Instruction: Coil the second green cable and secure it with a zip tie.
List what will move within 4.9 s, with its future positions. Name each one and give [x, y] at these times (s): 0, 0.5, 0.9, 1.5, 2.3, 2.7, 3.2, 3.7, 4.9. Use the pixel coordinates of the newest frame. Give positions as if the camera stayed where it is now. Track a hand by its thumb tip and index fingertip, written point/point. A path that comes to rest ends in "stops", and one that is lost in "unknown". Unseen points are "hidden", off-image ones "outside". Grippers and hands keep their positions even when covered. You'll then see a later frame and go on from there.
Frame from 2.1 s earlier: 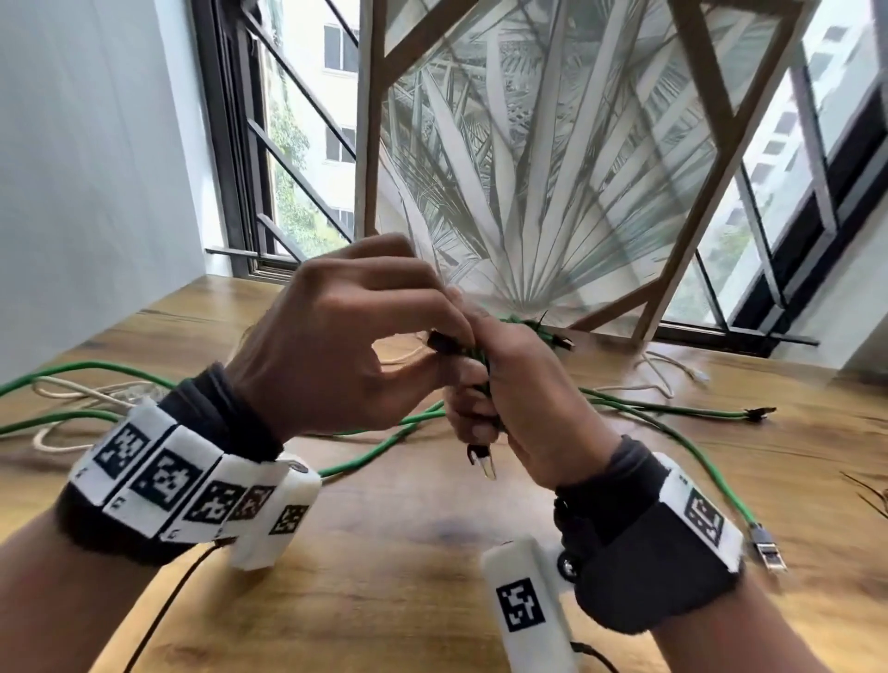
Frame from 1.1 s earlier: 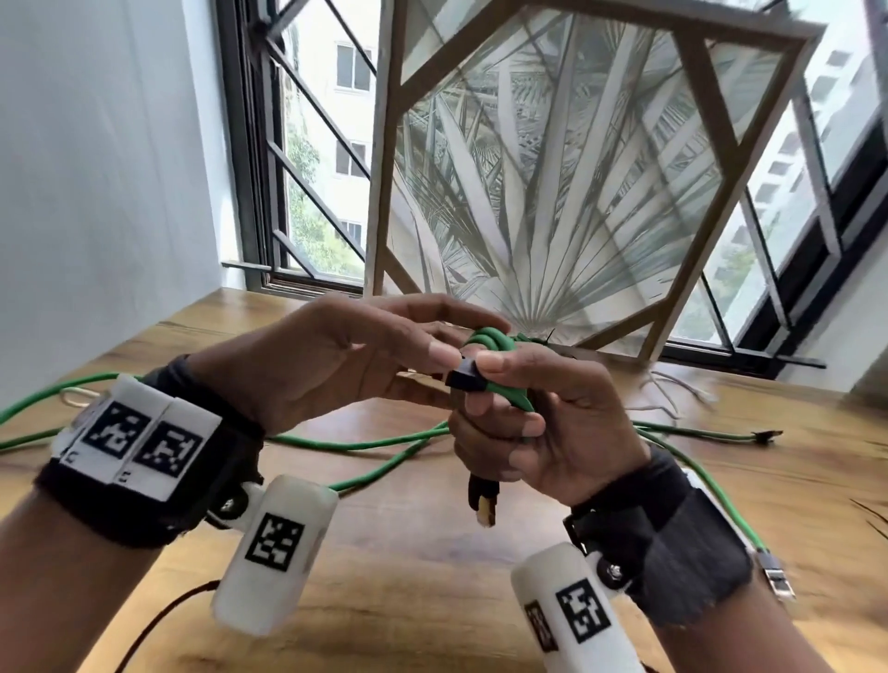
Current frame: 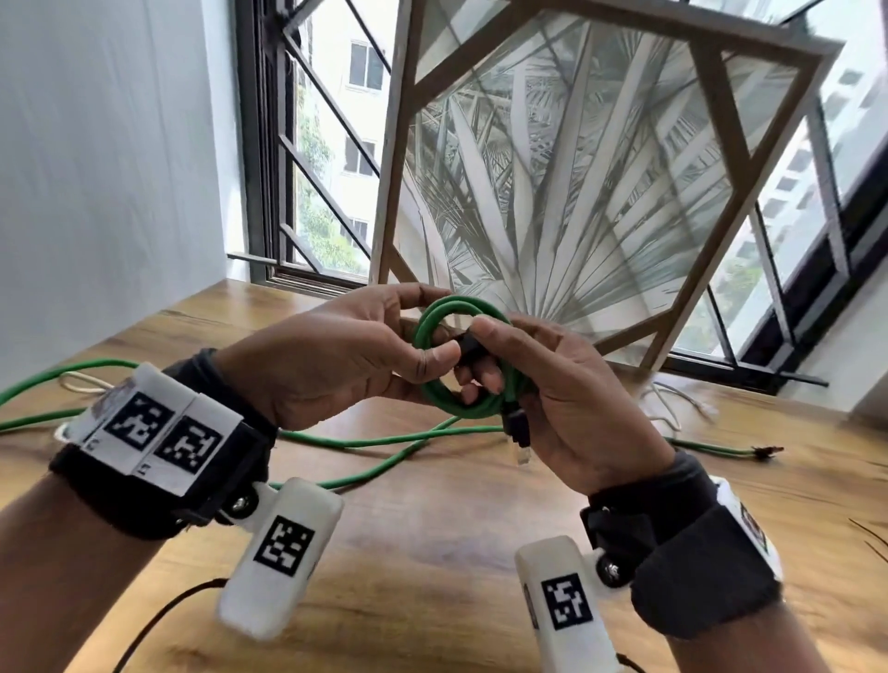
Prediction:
coiled green cable: [466, 357] [481, 341] [489, 359] [498, 362] [483, 366] [470, 378] [461, 378] [465, 347] [501, 392]
left hand: [450, 370]/[476, 328] [452, 337]/[476, 291] [485, 353]/[508, 290] [500, 371]/[508, 296] [448, 303]/[468, 342] [429, 334]/[452, 341] [457, 289]/[445, 342] [467, 307]/[475, 304] [530, 343]/[526, 342]
right hand: [483, 323]/[456, 339] [480, 314]/[471, 310] [474, 333]/[486, 318] [538, 284]/[511, 309] [478, 326]/[477, 307] [473, 329]/[454, 330] [473, 328]/[491, 328] [498, 316]/[492, 312] [831, 469]/[842, 477]

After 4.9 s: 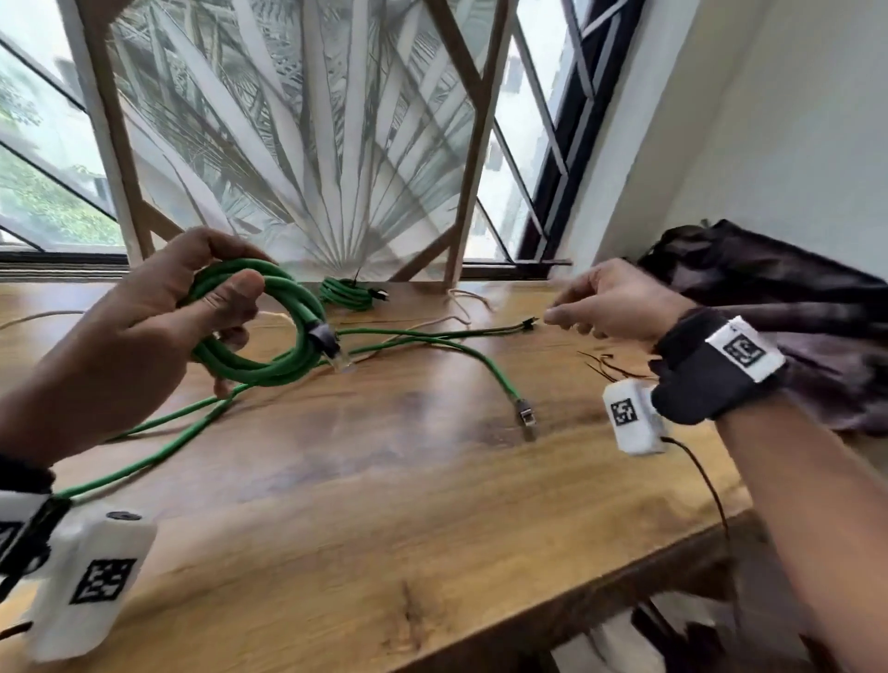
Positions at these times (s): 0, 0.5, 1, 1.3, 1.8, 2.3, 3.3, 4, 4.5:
coiled green cable: [258, 322] [225, 333] [248, 313] [207, 292] [142, 267] [166, 287] [213, 308] [199, 300] [204, 316]
black zip tie: hidden [621, 421] [574, 383] [438, 288] [248, 269] [249, 288] [231, 269] [218, 224] [242, 254]
left hand: [265, 269]/[275, 271] [188, 333]/[192, 301] [262, 255]/[264, 255] [208, 224]/[212, 242] [119, 192]/[119, 219] [151, 215]/[145, 241] [151, 205]/[207, 233] [205, 250]/[220, 251] [222, 264]/[226, 265]
right hand: [546, 318]/[553, 322] [630, 411]/[621, 398] [596, 383]/[596, 381] [457, 289]/[446, 282] [255, 259]/[260, 267] [269, 293]/[258, 295] [256, 291]/[240, 301] [276, 277]/[256, 266] [282, 252]/[261, 212]

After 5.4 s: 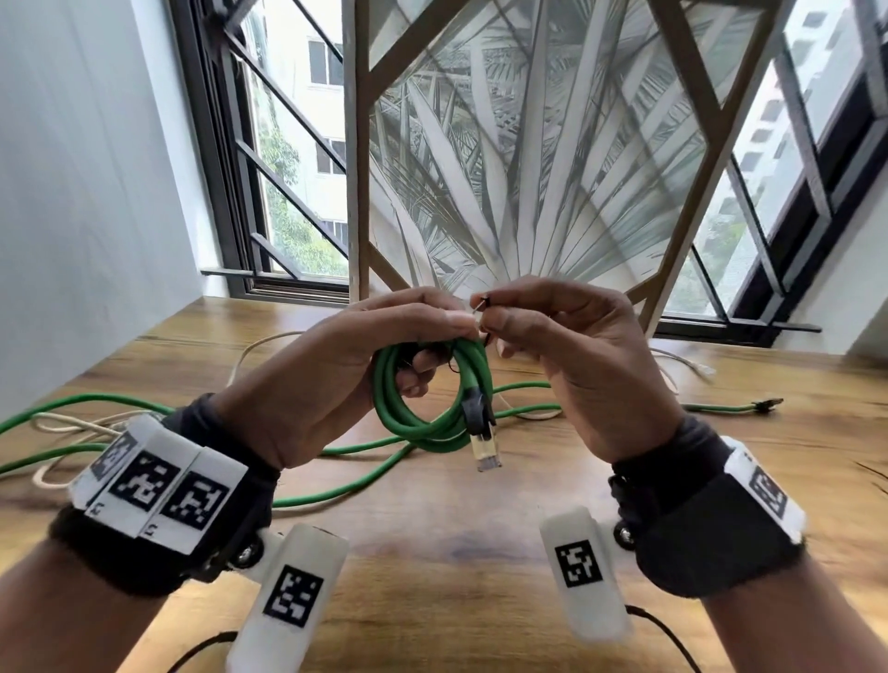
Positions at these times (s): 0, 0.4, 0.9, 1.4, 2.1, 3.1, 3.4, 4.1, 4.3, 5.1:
coiled green cable: [431, 391] [431, 390] [429, 391] [427, 387] [433, 385] [438, 388] [442, 390] [463, 396] stops
black zip tie: [466, 340] [467, 342] [467, 343] [465, 341] [481, 346] [482, 349] [476, 355] [501, 335] [502, 335] [500, 322]
left hand: [462, 334]/[461, 345] [458, 330]/[459, 345] [463, 338]/[457, 350] [457, 329]/[458, 344] [467, 345]/[466, 346] [486, 327]/[484, 342] [475, 331]/[481, 342] [482, 353]/[496, 342] [483, 354]/[494, 342] [475, 360]/[476, 352]
right hand: [494, 323]/[490, 303] [490, 321]/[487, 305] [491, 330]/[485, 313] [490, 340]/[486, 321] [487, 322]/[498, 334] [501, 316]/[499, 325] [496, 321]/[500, 334] [515, 305]/[526, 321] [514, 310]/[525, 323] [524, 292]/[524, 307]

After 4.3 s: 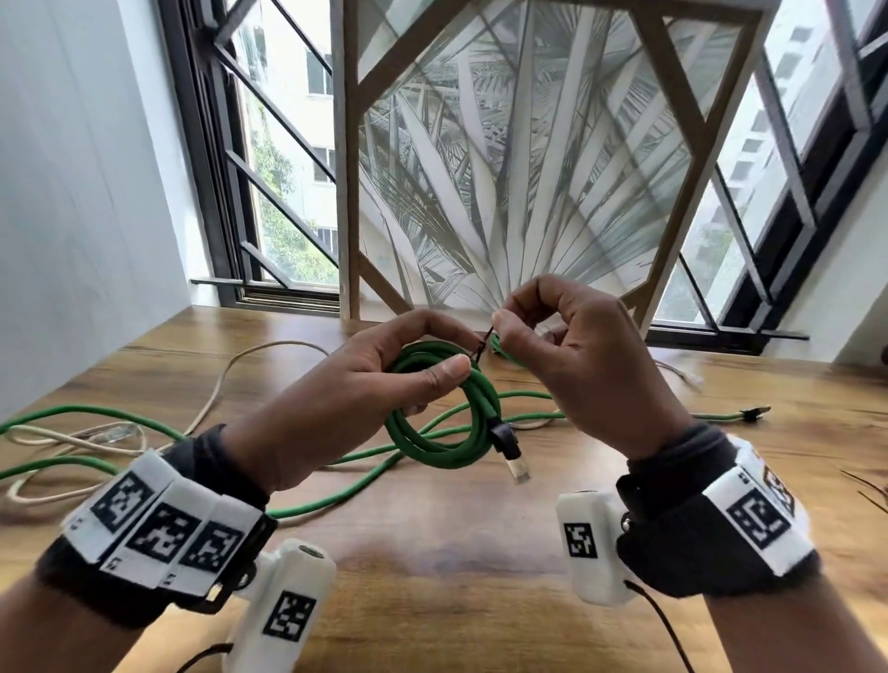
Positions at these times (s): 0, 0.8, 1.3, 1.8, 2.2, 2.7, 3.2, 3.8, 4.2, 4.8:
coiled green cable: [443, 405] [438, 405] [420, 384] [426, 365] [426, 359] [419, 321] [416, 316] [420, 348] [438, 372] [422, 344]
black zip tie: [483, 346] [481, 333] [445, 346] [456, 330] [455, 276] [479, 282] [466, 289] [472, 290] [481, 301] [475, 291]
left hand: [462, 365]/[475, 352] [455, 371]/[458, 362] [433, 343]/[438, 337] [441, 329]/[446, 314] [435, 312]/[445, 307] [450, 329]/[435, 274] [450, 336]/[434, 316] [442, 311]/[459, 300] [463, 344]/[465, 328] [448, 314]/[455, 278]
right hand: [495, 320]/[506, 334] [504, 303]/[505, 318] [462, 330]/[461, 341] [473, 329]/[481, 346] [463, 338]/[465, 311] [476, 311]/[487, 266] [475, 309]/[482, 282] [492, 299]/[487, 290] [499, 287]/[497, 285] [496, 292]/[488, 280]

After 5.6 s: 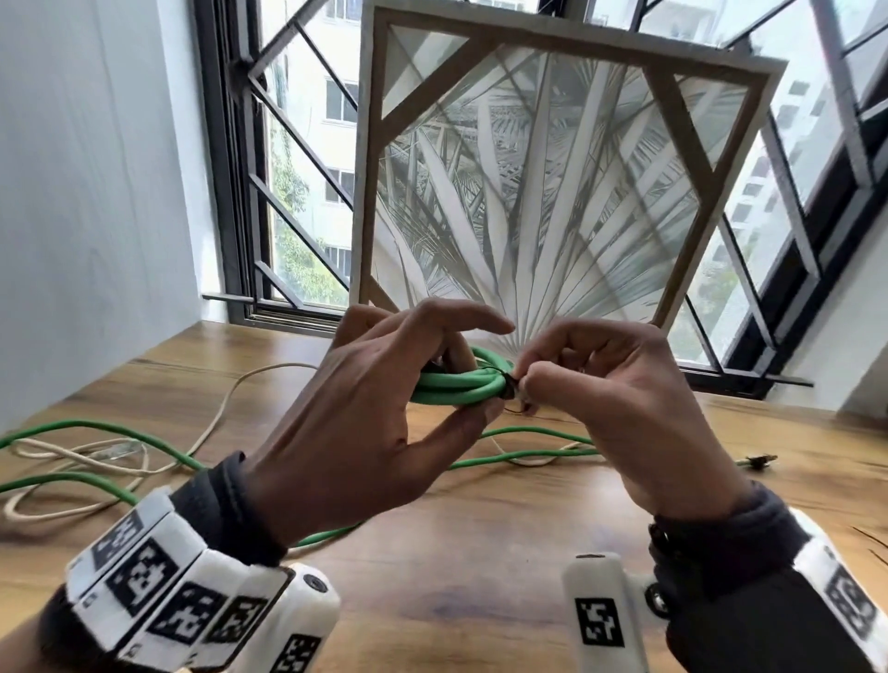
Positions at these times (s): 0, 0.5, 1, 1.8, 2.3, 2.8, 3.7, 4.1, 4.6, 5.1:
coiled green cable: [459, 379] [451, 376] [441, 363] [440, 369] [438, 371] [437, 371] [441, 371] [449, 391] [446, 404] [445, 401]
black zip tie: [508, 379] [501, 369] [491, 365] [487, 364] [488, 366] [478, 352] [479, 354] [489, 368] [482, 369] [470, 361]
left hand: [500, 400]/[498, 320] [499, 394]/[490, 329] [487, 378]/[479, 326] [488, 379]/[481, 322] [488, 378]/[477, 316] [472, 367]/[474, 322] [455, 369]/[475, 319] [461, 380]/[477, 336] [462, 382]/[464, 335] [448, 362]/[451, 326]
right hand: [524, 389]/[520, 388] [511, 380]/[512, 368] [510, 377]/[505, 372] [499, 386]/[496, 370] [493, 380]/[497, 379] [492, 369]/[489, 362] [489, 360]/[482, 321] [500, 365]/[544, 335] [485, 361]/[483, 360] [493, 362]/[481, 355]

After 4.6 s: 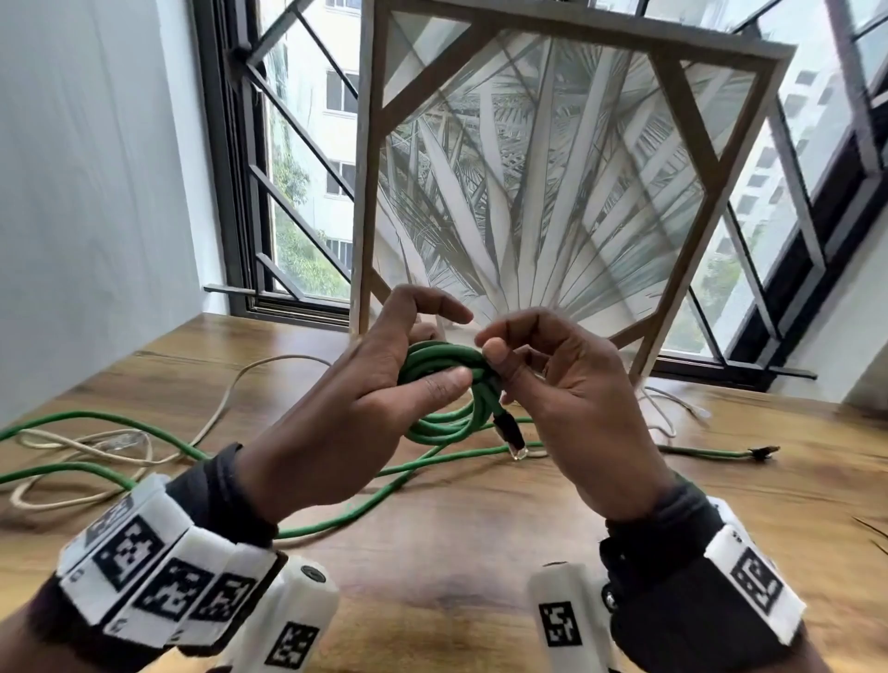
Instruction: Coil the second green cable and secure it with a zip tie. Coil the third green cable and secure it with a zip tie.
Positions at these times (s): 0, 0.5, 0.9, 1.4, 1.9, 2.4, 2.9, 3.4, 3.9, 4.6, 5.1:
coiled green cable: [448, 393] [447, 389] [454, 415] [434, 408] [455, 391] [458, 349] [455, 363] stops
black zip tie: [484, 358] [473, 351] [483, 378] [460, 369] [482, 361] hidden hidden hidden hidden hidden hidden
long green cable: [413, 465] [413, 465] [413, 465] [413, 465] [413, 465] [413, 465] [413, 465] [413, 465] [420, 462] [371, 416] [353, 431]
left hand: [464, 371]/[467, 324] [450, 351]/[453, 316] [463, 376]/[470, 339] [441, 369]/[449, 339] [419, 317]/[416, 339] [408, 321]/[395, 326] [398, 318]/[392, 321] [398, 321]/[398, 323] [394, 318]/[391, 322] [414, 297]/[399, 259] [367, 252]/[345, 285]
right hand: [488, 350]/[485, 349] [496, 351]/[483, 344] [504, 386]/[494, 374] [480, 379]/[473, 359] [484, 379]/[489, 366] [476, 341]/[484, 335] [495, 332]/[508, 344] [645, 445]/[645, 439] [701, 458]/[691, 453] [614, 291]/[608, 294] [463, 306]/[436, 360]

